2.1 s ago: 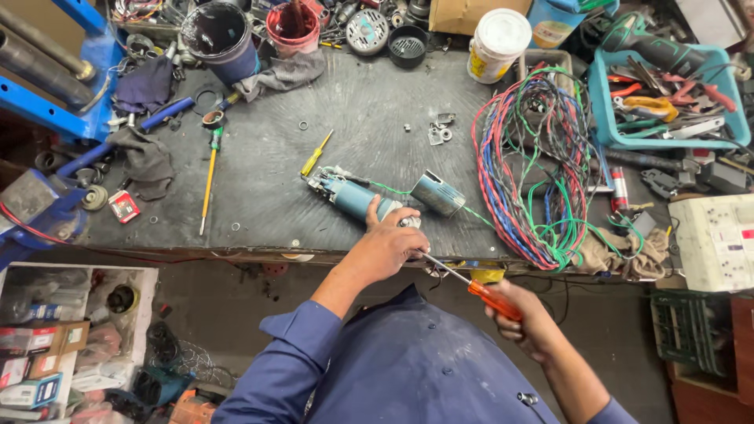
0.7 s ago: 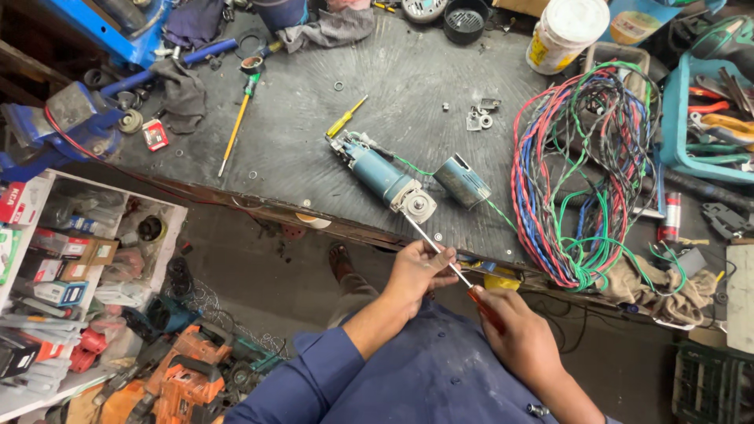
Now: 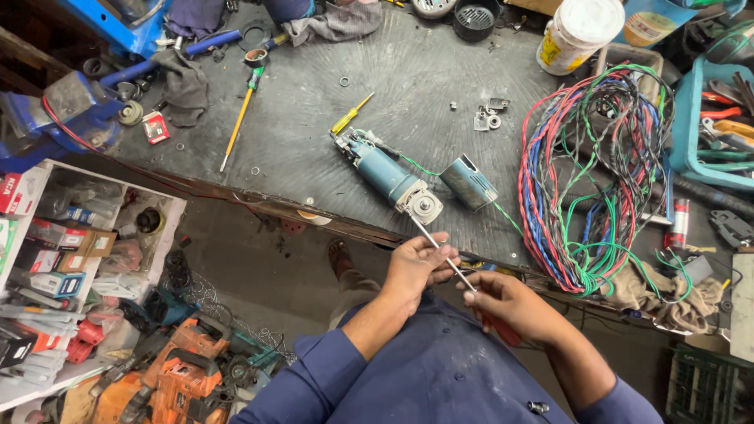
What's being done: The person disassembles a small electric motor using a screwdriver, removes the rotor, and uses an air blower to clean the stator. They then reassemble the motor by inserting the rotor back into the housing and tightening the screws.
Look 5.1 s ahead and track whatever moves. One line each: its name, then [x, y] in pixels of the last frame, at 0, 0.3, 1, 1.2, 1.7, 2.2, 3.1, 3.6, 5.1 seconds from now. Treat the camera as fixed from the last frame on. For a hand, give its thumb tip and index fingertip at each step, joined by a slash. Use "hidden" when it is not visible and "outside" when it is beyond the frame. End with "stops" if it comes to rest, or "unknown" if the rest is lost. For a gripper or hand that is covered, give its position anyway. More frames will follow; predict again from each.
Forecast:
orange-handled screwdriver: [467, 283] [453, 271] [454, 178] [432, 162] [406, 116] [394, 122] [437, 156] [442, 160] [497, 176]
blue grinder motor housing: [379, 171] [379, 171] [308, 53] [315, 59] [297, 13] [306, 19] [340, 39] [344, 47] [398, 98]
silver metal gear head: [423, 205] [423, 205] [368, 106] [348, 86] [343, 58] [347, 61] [383, 82] [389, 92] [438, 133]
blue cylindrical rear cover: [469, 183] [469, 183] [469, 183] [469, 183] [469, 183] [383, 2] [464, 170] stops
small dark screw: hidden hidden [345, 50] [418, 81] [464, 100] stops
left hand: [445, 247]/[444, 238] [397, 213]/[390, 199] [354, 52]/[353, 46] outside [319, 40]/[336, 12] [323, 55]/outside [377, 63]/[385, 44] [381, 72]/[391, 52] [441, 137]/[457, 79]
right hand: [467, 294]/[460, 290] [453, 270]/[448, 279] [450, 177]/[445, 185] [421, 161]/[423, 164] [389, 119]/[410, 112] [378, 139]/[396, 127] [450, 174]/[454, 162] [458, 177]/[460, 167] [517, 202]/[522, 182]

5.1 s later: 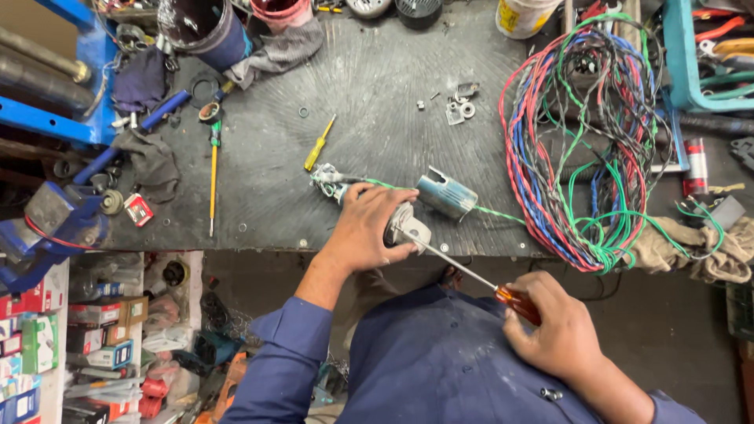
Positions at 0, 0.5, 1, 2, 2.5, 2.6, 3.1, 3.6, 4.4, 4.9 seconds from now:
orange-handled screwdriver: [483, 281] [494, 290] [501, 304] [522, 334] [525, 326] [520, 315] [524, 293] [511, 272] [545, 276] [545, 301]
blue grinder motor housing: [356, 199] [359, 200] [374, 193] stops
silver metal gear head: [409, 230] [412, 231] [420, 217] stops
left hand: [411, 250]/[413, 191] [410, 254]/[394, 227] [463, 273]/[462, 279] [489, 298]/[494, 287] [501, 301]/[503, 299] [499, 295]/[499, 296] [503, 280]/[508, 271] [496, 253]/[495, 246] [511, 255]/[513, 242] [515, 284]/[530, 286]
right hand: [512, 312]/[513, 288] [523, 320]/[520, 292] [527, 343]/[526, 329] [551, 381]/[553, 340] [555, 375]/[550, 352] [553, 370]/[548, 342] [535, 308]/[532, 303] [510, 285]/[517, 279] [536, 268]/[533, 281] [540, 300]/[540, 300]

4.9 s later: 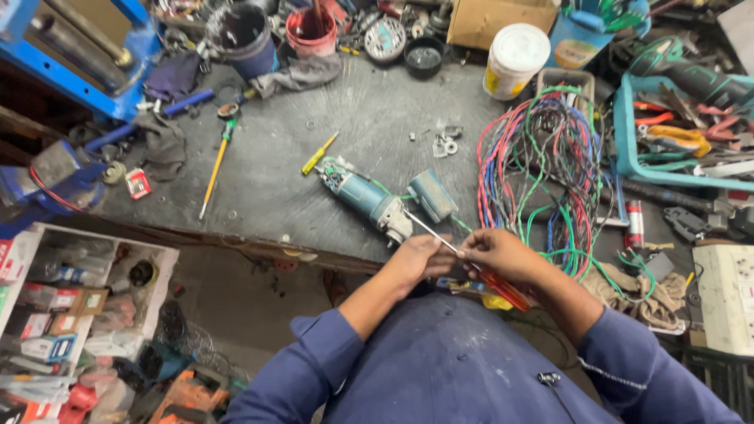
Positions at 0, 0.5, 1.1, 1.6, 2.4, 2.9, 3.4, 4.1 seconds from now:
orange-handled screwdriver: [465, 259] [490, 253] [361, 210] [287, 215] [240, 203] [254, 198] [277, 200] [269, 215]
blue grinder motor housing: [359, 193] [359, 193] [359, 193] [295, 183] [308, 169] [306, 173] [311, 178] [312, 180]
silver metal gear head: [396, 223] [396, 223] [396, 223] [348, 234] [359, 226] [346, 233] [351, 238] [353, 240]
small dark screw: hidden [402, 171] [329, 83] [403, 127] stops
left hand: [442, 242]/[455, 248] [395, 191]/[392, 187] [332, 91]/[332, 86] [218, 144]/[229, 109] [218, 140]/[217, 117] [223, 150]/[236, 115] [252, 149]/[263, 123] [250, 161]/[263, 136]
right hand: [460, 255]/[462, 260] [486, 244]/[478, 246] [354, 199]/[356, 203] [284, 207]/[288, 208] [242, 192]/[242, 197] [246, 201]/[255, 201] [271, 196]/[276, 196] [265, 207]/[263, 205]

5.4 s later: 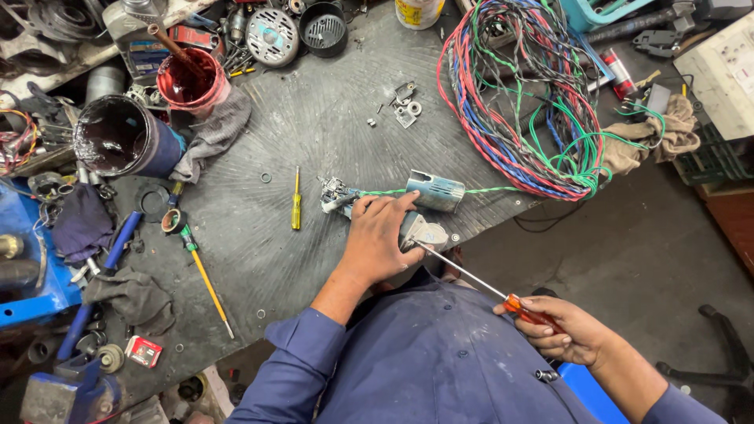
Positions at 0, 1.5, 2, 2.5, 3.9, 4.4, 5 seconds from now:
orange-handled screwdriver: [495, 291] [499, 291] [495, 284] [497, 279] [620, 254] [646, 250] [649, 258]
blue grinder motor housing: [365, 211] [375, 208] [371, 205] [374, 202] [391, 186] stops
silver metal gear head: [426, 233] [428, 234] [428, 234] [428, 231] [467, 193] stops
left hand: [422, 250]/[415, 192] [431, 251]/[424, 189] [421, 253]/[422, 190] [424, 248]/[421, 183] [583, 236]/[576, 236] [604, 237]/[598, 227] [609, 242]/[600, 233]
right hand: [525, 299]/[500, 313] [533, 298]/[504, 313] [522, 294]/[500, 303] [517, 296]/[511, 275] [657, 282]/[668, 263] [711, 267]/[693, 246] [648, 247]/[634, 264]

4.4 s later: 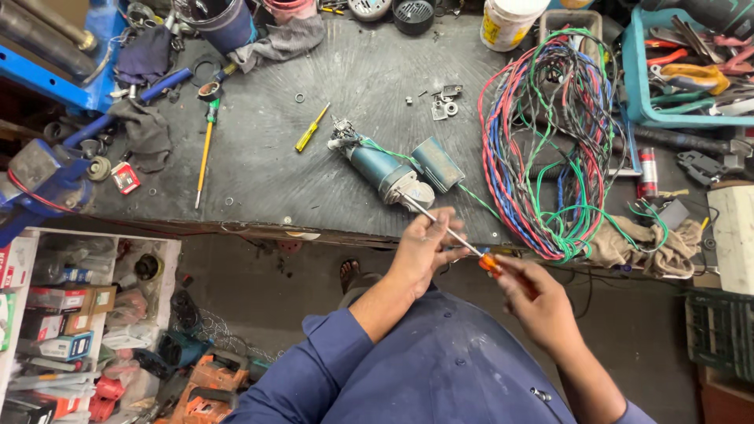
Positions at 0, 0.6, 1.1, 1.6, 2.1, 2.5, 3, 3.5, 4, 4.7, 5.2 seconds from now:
orange-handled screwdriver: [469, 246] [468, 254] [479, 251] [481, 252] [466, 248] [472, 251] [416, 233] [373, 228] [208, 139] [209, 128] [209, 128]
blue grinder motor housing: [373, 164] [373, 164] [373, 164] [373, 164] [373, 164] [373, 164] [373, 164] [373, 164] [269, 115] [306, 106] [356, 97]
silver metal gear head: [413, 193] [413, 193] [413, 193] [413, 193] [413, 193] [413, 193] [413, 193] [413, 193] [366, 181] [373, 180] [427, 181]
left hand: [444, 220]/[451, 216] [442, 222]/[447, 218] [412, 196]/[417, 186] [407, 185]/[410, 179] [376, 154]/[378, 138] [359, 127]/[365, 121] [337, 68]/[337, 63] [196, 139]/[220, 114] [75, 78]/[75, 59] [278, 80]/[299, 52] [353, 74]/[373, 46]
right hand: [504, 279]/[504, 256] [474, 247]/[461, 262] [435, 218]/[433, 230] [427, 211]/[428, 216] [421, 195]/[424, 201] [436, 178]/[439, 186] [355, 152]/[359, 159] [263, 136]/[269, 132] [214, 115]/[240, 78] [290, 113]/[321, 84] [394, 130]/[426, 91]

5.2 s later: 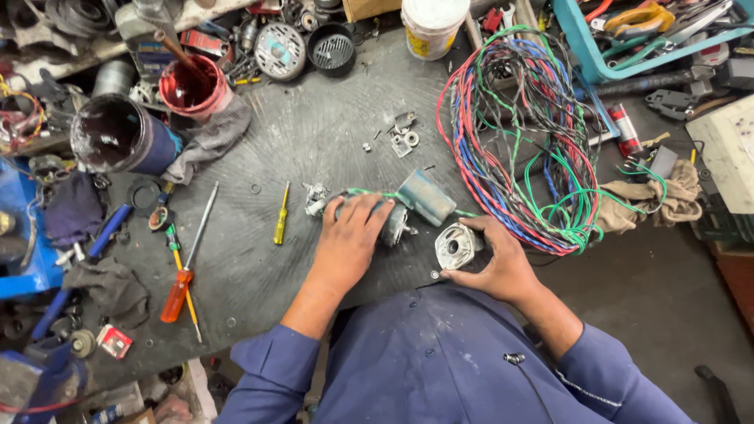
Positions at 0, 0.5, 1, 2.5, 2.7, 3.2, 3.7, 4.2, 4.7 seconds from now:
blue grinder motor housing: [363, 213] [372, 222] [372, 222] [338, 226] [338, 222] [332, 225] [322, 221] stops
silver metal gear head: [457, 246] [428, 279] [334, 287] [227, 262] stops
motor rotor with fan: [406, 228] [417, 236] [417, 236] [414, 243] [419, 239] [416, 238] [417, 262] [394, 258] [393, 255]
left hand: [376, 233]/[390, 201] [428, 318]/[409, 272] [339, 315]/[313, 288] [348, 240]/[363, 222] [343, 236]/[360, 215] [337, 243]/[353, 217] [351, 282]/[341, 258] [326, 283]/[319, 264] [327, 276]/[322, 260]
right hand: [447, 277]/[464, 222] [440, 326]/[432, 262] [405, 290]/[410, 260] [438, 269]/[443, 257] [446, 265]/[450, 247] [428, 269]/[429, 233] [443, 288]/[436, 246] [415, 286]/[405, 239] [417, 281]/[407, 236]

